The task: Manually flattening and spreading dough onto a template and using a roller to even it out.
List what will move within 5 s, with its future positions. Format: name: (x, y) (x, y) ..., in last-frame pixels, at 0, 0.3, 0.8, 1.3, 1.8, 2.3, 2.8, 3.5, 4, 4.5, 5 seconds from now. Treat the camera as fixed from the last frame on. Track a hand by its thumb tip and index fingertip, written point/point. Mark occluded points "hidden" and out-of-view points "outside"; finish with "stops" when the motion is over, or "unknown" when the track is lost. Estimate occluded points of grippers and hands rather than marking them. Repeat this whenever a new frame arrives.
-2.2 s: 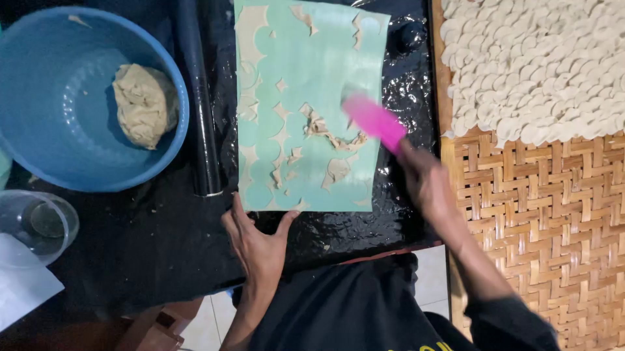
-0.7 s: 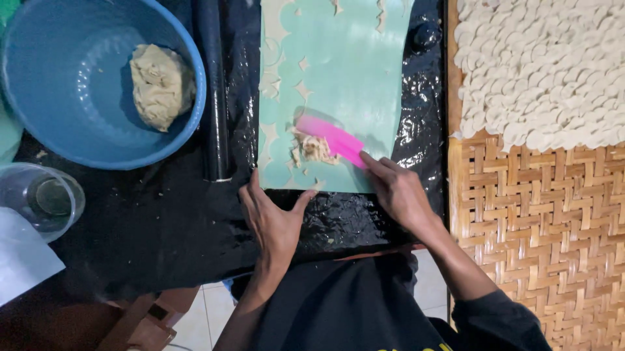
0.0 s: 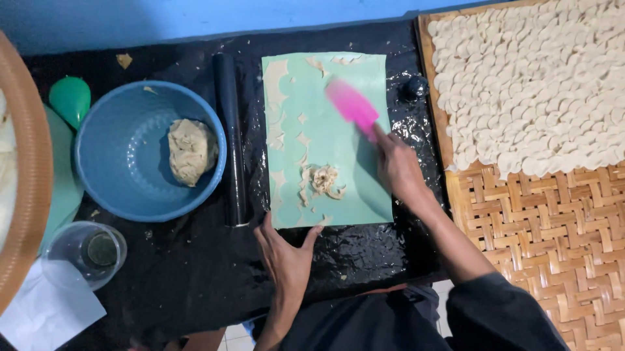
pink plastic spatula: (364, 116) (406, 83) (376, 85) (344, 98) (302, 92) (361, 138) (303, 161) (405, 158) (383, 196) (373, 190) (403, 161)
light green plastic sheet: (327, 139) (327, 139) (327, 139) (327, 139) (327, 139) (327, 139) (327, 139) (327, 139) (327, 139) (336, 122) (328, 125)
small batch of beige dough scraps: (320, 180) (320, 180) (320, 180) (320, 180) (320, 180) (320, 180) (315, 176) (359, 165) (339, 188) (333, 180) (348, 207)
left hand: (319, 229)/(270, 212) (320, 231)/(272, 214) (319, 230)/(269, 214) (317, 228)/(267, 213) (315, 221)/(264, 209) (312, 219)/(249, 203) (314, 215)/(249, 204) (299, 216)/(275, 202) (283, 210)/(281, 195) (303, 222)/(298, 206) (302, 218)/(294, 200)
right hand: (383, 150)/(377, 124) (407, 115)/(413, 94) (391, 118)/(388, 94) (380, 115)/(357, 102) (336, 99)/(315, 86) (394, 153)/(376, 135) (345, 152)/(323, 152) (424, 189)/(419, 165) (406, 223)/(401, 202) (390, 216)/(391, 201) (415, 186)/(419, 179)

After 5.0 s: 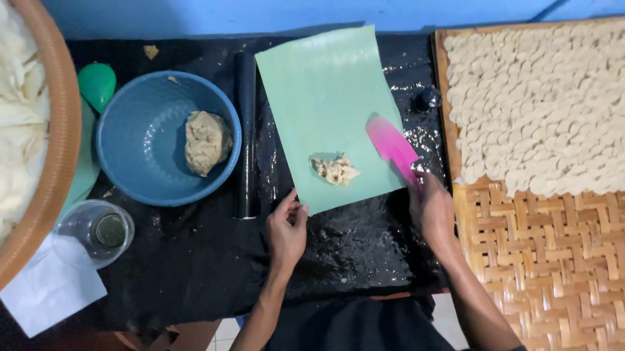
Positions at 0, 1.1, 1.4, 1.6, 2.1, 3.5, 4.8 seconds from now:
pink plastic spatula: (402, 158) (359, 207) (366, 201) (360, 220) (384, 175) (430, 122) (430, 122)
black rolling pin: (246, 135) (246, 135) (246, 135) (246, 135) (255, 134) (329, 190) (333, 181)
light green plastic sheet: (334, 119) (350, 135) stops
small batch of beige dough scraps: (335, 170) (335, 170) (335, 170) (335, 170) (335, 170) (325, 176) (322, 166)
left hand: (305, 206)/(298, 189) (309, 170)/(333, 178) (335, 197)/(331, 188) (295, 185)/(274, 170) (270, 175)/(235, 148) (317, 203)/(316, 177) (314, 199)/(305, 167)
right hand: (413, 181)/(417, 175) (378, 245)/(373, 215) (379, 242)/(377, 210) (389, 248)/(372, 219) (399, 203)/(399, 187) (362, 195)/(369, 163) (362, 166)/(370, 143)

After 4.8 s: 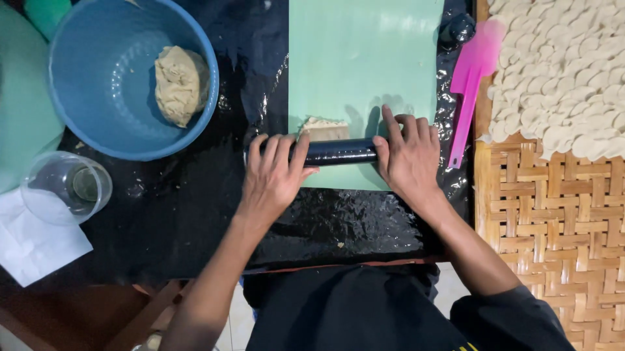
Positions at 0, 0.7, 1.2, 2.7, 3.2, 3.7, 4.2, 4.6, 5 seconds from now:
black rolling pin: (340, 152) (340, 176) (346, 160) (342, 157) (348, 153) (352, 169) (354, 182) (344, 137) (350, 133)
small batch of beige dough scraps: (324, 138) (326, 144) (328, 152) (328, 162) (332, 164) (328, 154) stops
left hand: (316, 173)/(306, 136) (296, 189)/(301, 164) (319, 171)/(300, 133) (305, 178)/(304, 147) (321, 134)/(299, 96) (320, 173)/(298, 134) (295, 199)/(305, 172) (298, 154)/(301, 123) (318, 138)/(296, 96)
right hand: (376, 135)/(388, 105) (373, 186)/(384, 154) (367, 164)/(379, 124) (377, 201)/(376, 177) (365, 128)/(368, 93) (361, 171)/(383, 130) (374, 199)/(376, 168) (364, 141)/(370, 113) (362, 125)/(370, 87)

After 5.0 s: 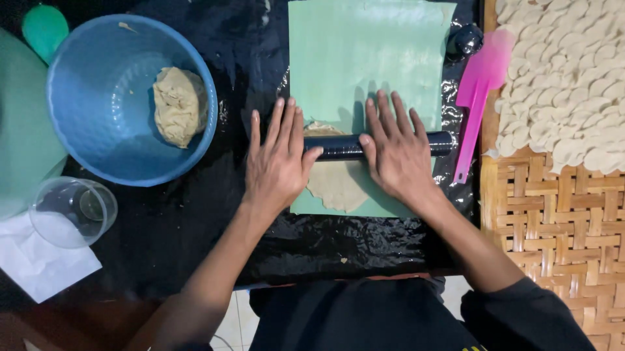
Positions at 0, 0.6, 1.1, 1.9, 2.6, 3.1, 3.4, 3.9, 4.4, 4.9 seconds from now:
black rolling pin: (352, 147) (355, 115) (340, 160) (349, 207) (340, 155) (344, 174) (341, 156) (341, 122) (348, 135) (334, 132)
light green plastic sheet: (365, 108) (365, 108) (348, 137) stops
small batch of beige dough scraps: (334, 169) (335, 154) (331, 192) (329, 190) (330, 188) (332, 187) (329, 187) (326, 180) (333, 193) (332, 192)
left hand: (320, 151)/(297, 110) (324, 109)/(305, 88) (309, 184)/(304, 154) (315, 231)/(308, 205) (303, 106)/(263, 67) (307, 190)/(303, 163) (307, 178)/(297, 144) (312, 85)/(281, 39) (308, 162)/(300, 129) (296, 156)/(290, 125)
right hand: (365, 138)/(372, 100) (359, 39)/outside (363, 143)/(372, 107) (369, 219)/(366, 192) (362, 96)/(374, 52) (356, 178)/(367, 145) (355, 168)/(358, 137) (351, 84)/(354, 42) (345, 87)/(353, 45) (357, 126)/(366, 96)

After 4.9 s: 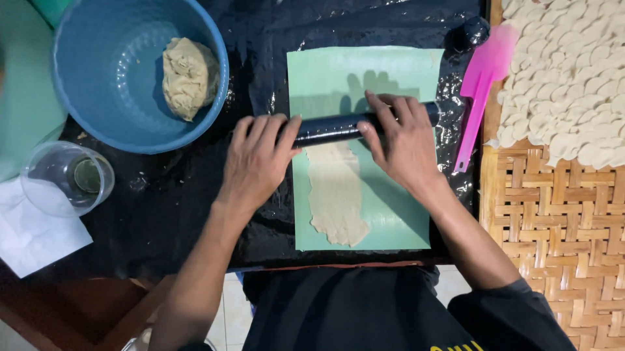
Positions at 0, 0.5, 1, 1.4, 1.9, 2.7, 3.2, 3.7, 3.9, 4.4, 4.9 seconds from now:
black rolling pin: (340, 128) (345, 119) (344, 101) (342, 163) (342, 156) (347, 118) (350, 161) (349, 105) (351, 82) (356, 76) (343, 109)
light green plastic sheet: (362, 148) (362, 148) (362, 148) (362, 148) (362, 148) (369, 148) (364, 144) (364, 144) (364, 144) (372, 142) (365, 121)
small batch of beige dough scraps: (335, 188) (336, 188) (338, 178) (332, 179) (333, 184) (341, 178) (333, 180) (333, 169) (333, 165) (340, 157) (340, 157)
left hand: (301, 151)/(296, 119) (313, 126)/(292, 81) (305, 125)/(307, 89) (307, 181)/(306, 152) (317, 156)/(295, 121) (311, 137)/(310, 105) (314, 177)/(312, 149) (327, 78)/(300, 33) (326, 25)/outside (327, 98)/(326, 60) (316, 131)/(313, 96)
right hand: (363, 123)/(372, 94) (366, 96)/(372, 56) (374, 80)/(388, 43) (372, 160)/(383, 127) (369, 143)/(383, 102) (389, 52)/(390, 38) (364, 173)/(368, 148) (348, 80)/(353, 37) (354, 25)/outside (338, 36)/(350, 25) unknown

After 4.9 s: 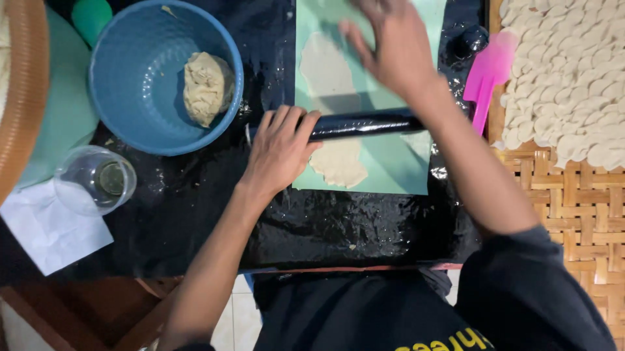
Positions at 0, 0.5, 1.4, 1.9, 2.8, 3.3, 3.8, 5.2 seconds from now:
pink plastic spatula: (486, 94) (486, 94) (486, 94) (486, 94) (486, 94) (486, 94) (490, 109) (379, 184)
black rolling pin: (346, 125) (337, 154) (344, 158) (339, 180) (337, 218) (347, 227) (341, 229) (336, 214)
light green plastic sheet: (366, 135) (357, 109) (357, 109) (357, 109) (357, 109) (356, 99) (350, 86) (350, 86)
small batch of beige dough scraps: (332, 105) (327, 109) (332, 112) (330, 119) (324, 115) stops
left hand: (320, 146)/(318, 113) (326, 154)/(307, 110) (330, 147)/(312, 108) (327, 182)/(307, 142) (302, 236)/(291, 206) (308, 237)/(299, 214) (322, 236)/(302, 209) (311, 214)/(278, 185)

